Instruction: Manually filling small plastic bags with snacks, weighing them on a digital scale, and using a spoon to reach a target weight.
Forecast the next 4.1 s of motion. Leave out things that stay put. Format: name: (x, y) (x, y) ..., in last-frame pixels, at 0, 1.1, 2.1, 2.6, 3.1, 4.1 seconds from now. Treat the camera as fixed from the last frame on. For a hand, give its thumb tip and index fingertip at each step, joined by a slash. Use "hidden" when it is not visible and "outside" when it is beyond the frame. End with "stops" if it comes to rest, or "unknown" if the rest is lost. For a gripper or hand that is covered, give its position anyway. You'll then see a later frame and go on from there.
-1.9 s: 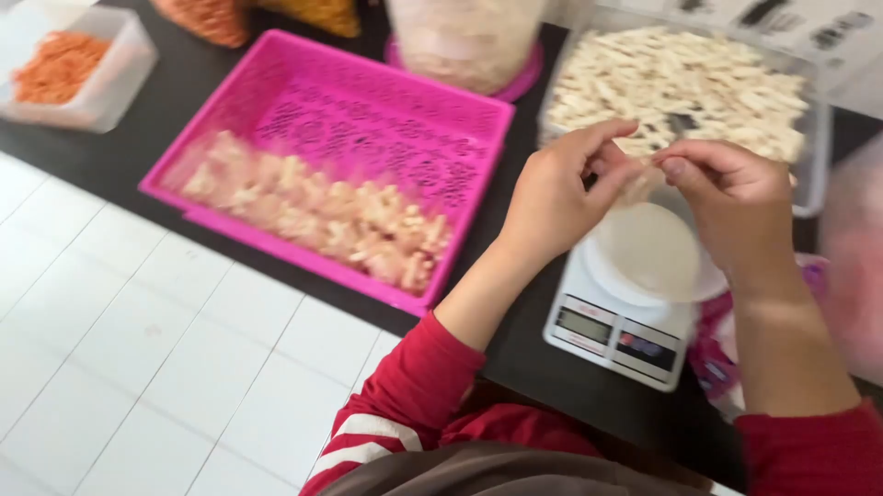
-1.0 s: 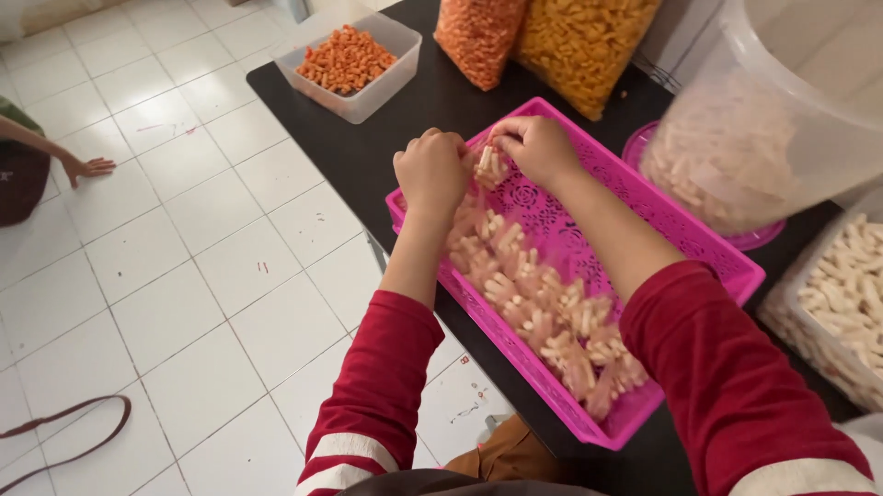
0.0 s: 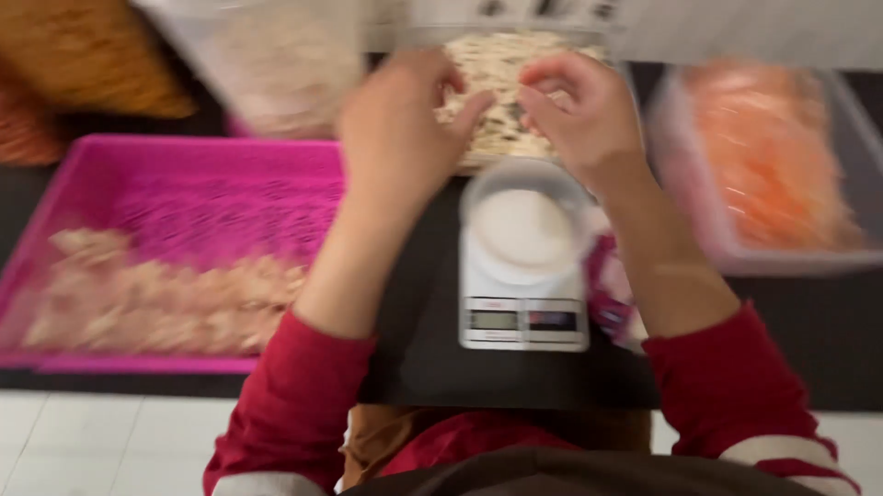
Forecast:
small clear zip bag: hidden (824, 153) (522, 90) (516, 95) (529, 112) (521, 105)
left hand: (489, 102)/(456, 93) (809, 140)/(797, 137) (519, 85)/(497, 84) (519, 97)/(504, 86) (532, 98)/(528, 97) (546, 138)/(528, 55)
right hand: (521, 90)/(525, 81) (794, 198)/(852, 155) (537, 87)/(545, 65) (530, 84)/(525, 79) (533, 105)/(525, 95) (538, 94)/(526, 80)

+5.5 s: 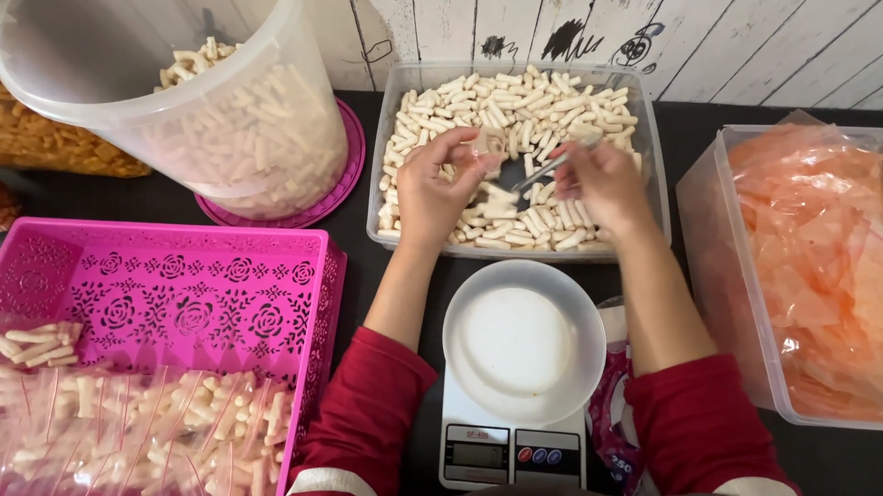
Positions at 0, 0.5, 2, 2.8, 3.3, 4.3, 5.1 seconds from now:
small clear zip bag: (473, 154) (475, 150) (499, 176) (473, 160) (477, 154) (494, 167) (467, 153)
metal spoon: (548, 167) (557, 162) (566, 146) (542, 158) (548, 170) (564, 144) (534, 177)
left hand: (500, 161)/(476, 135) (495, 160)/(473, 134) (520, 215)/(514, 149) (499, 170)/(466, 149) (502, 175)/(475, 118) (521, 197)/(499, 134) (497, 170)/(450, 157)
right hand: (578, 142)/(564, 162) (608, 137)/(589, 142) (607, 127)/(586, 133) (580, 141)/(565, 147) (584, 145)/(568, 156) (611, 126)/(590, 129) (563, 156)/(546, 164)

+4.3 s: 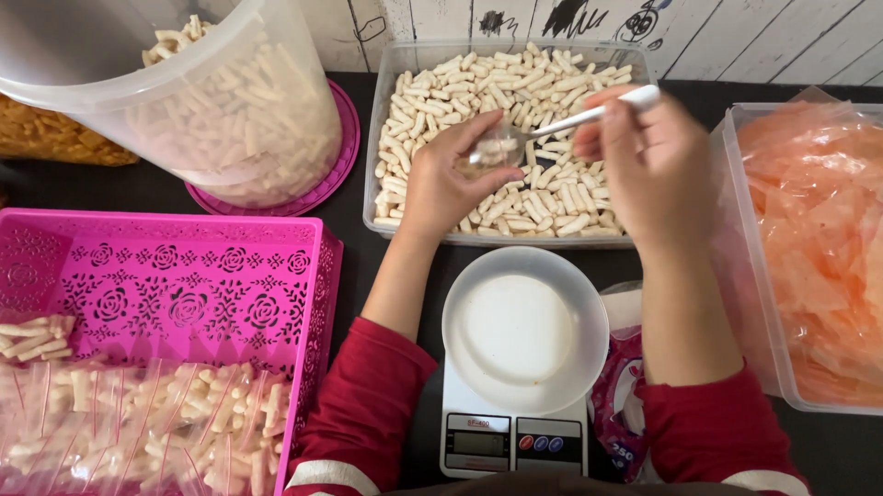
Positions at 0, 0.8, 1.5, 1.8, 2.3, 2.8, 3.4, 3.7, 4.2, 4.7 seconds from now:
small clear zip bag: (493, 150) (464, 136) (477, 142) (486, 150) (502, 158) (482, 137) (483, 140) (481, 143) (478, 144) (468, 136)
metal spoon: (566, 124) (534, 160) (609, 112) (605, 117) (591, 125) (615, 92) (608, 99) (581, 112) (606, 101) (565, 129)
left hand: (520, 182)/(497, 115) (495, 153)/(446, 140) (506, 162)/(465, 146) (516, 174)/(476, 147) (524, 185)/(489, 146) (506, 160)/(468, 128) (508, 161)/(468, 129) (509, 160)/(467, 133) (511, 164)/(474, 131) (505, 148)/(450, 127)
right hand: (615, 105)/(592, 108) (563, 138)/(547, 147) (677, 92)/(657, 96) (666, 83)/(640, 100) (636, 99)/(613, 109) (692, 88)/(666, 83) (694, 89)/(666, 87) (648, 107)/(623, 101) (688, 77)/(661, 85) (608, 110)/(589, 117)

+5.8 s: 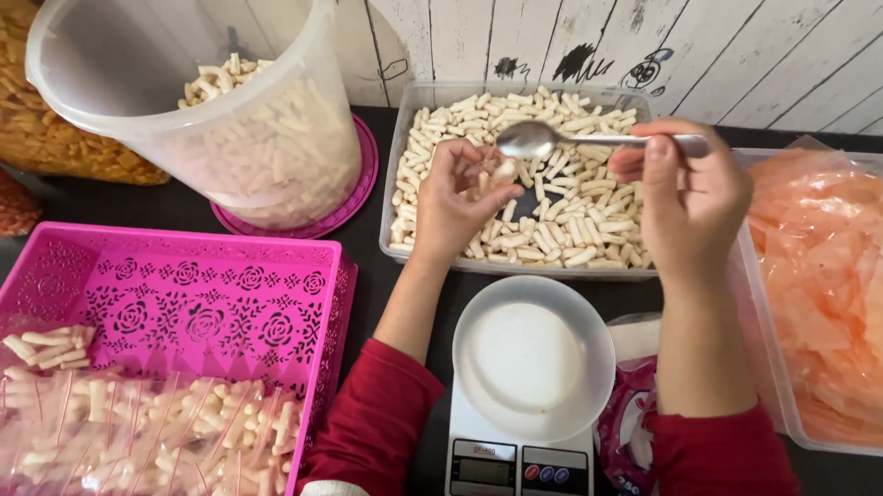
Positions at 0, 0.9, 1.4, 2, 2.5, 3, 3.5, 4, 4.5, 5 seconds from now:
small clear zip bag: (493, 172) (491, 170) (487, 174) (469, 178) (477, 176) (518, 191) (527, 206) (532, 287) (536, 318) (536, 318)
metal spoon: (597, 139) (609, 154) (603, 158) (564, 206) (557, 242) (546, 228) stops
left hand: (518, 193)/(482, 162) (516, 187)/(479, 162) (515, 189)/(480, 165) (441, 134)/(458, 147) (448, 138)/(477, 142) (523, 163)/(519, 145) (525, 193)/(523, 179) (514, 278)/(496, 241) (462, 337)/(449, 298) (470, 331)/(460, 296)
right hand: (658, 142)/(638, 141) (669, 158)/(647, 151) (651, 164)/(634, 155) (572, 191)/(560, 187) (591, 268)/(572, 262) (541, 181)/(545, 165) (563, 182)/(563, 172) (564, 269)/(573, 248) (685, 384)/(687, 354) (694, 386)/(685, 366)

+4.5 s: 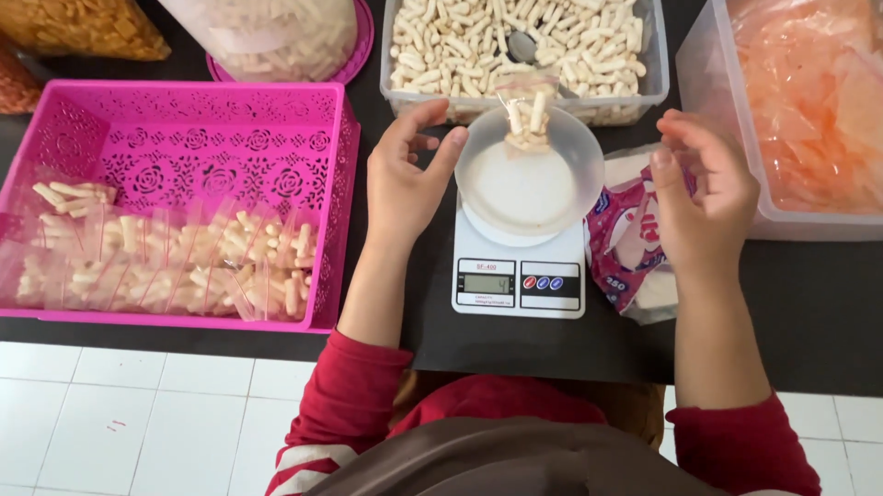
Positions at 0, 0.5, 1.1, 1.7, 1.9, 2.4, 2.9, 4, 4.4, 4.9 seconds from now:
small clear zip bag: (527, 113) (527, 113) (526, 117) (298, 173) (187, 155) (104, 213) (103, 204) stops
small clear zip bag: hidden hidden hidden hidden hidden hidden hidden (863, 101) (843, 118) (581, 51)
left hand: (460, 135)/(446, 106) (466, 128)/(457, 103) (513, 96)/(509, 94) (275, 154)/(278, 139) (109, 166)/(126, 164) (21, 239)/(25, 247) (106, 183)/(101, 178) (774, 152)/(767, 132) (753, 154)/(746, 137) (606, 57)/(620, 52)
right hand: (663, 147)/(666, 126) (671, 153)/(663, 141) (624, 138)/(623, 125) (327, 143)/(314, 134) (210, 122)/(201, 122) (109, 191)/(89, 186) (120, 144)/(95, 115) (830, 128)/(832, 127) (838, 127)/(839, 122) (588, 129)/(599, 129)

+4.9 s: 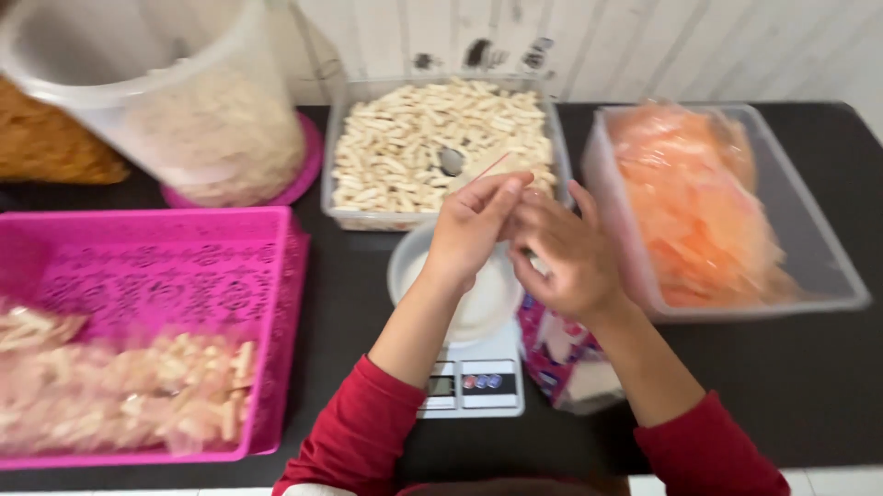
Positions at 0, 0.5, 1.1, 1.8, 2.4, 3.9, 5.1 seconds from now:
small clear zip bag: (494, 179) (443, 152) (431, 147) (438, 160) (415, 143) (404, 139) (429, 154)
metal spoon: (459, 172) (459, 172) hidden hidden (469, 181) (495, 141) (474, 131)
left hand: (515, 182)/(528, 176) (434, 137)/(436, 123) (436, 142)/(420, 154) (461, 179)/(450, 115) (447, 154)/(417, 110) (433, 143)/(397, 101) (457, 169)/(432, 117)
right hand: (506, 242)/(515, 242) (452, 134)/(451, 128) (441, 148)/(441, 140) (460, 154)/(440, 143) (478, 196)/(498, 199) (536, 117)/(523, 120) (502, 105)/(489, 113)

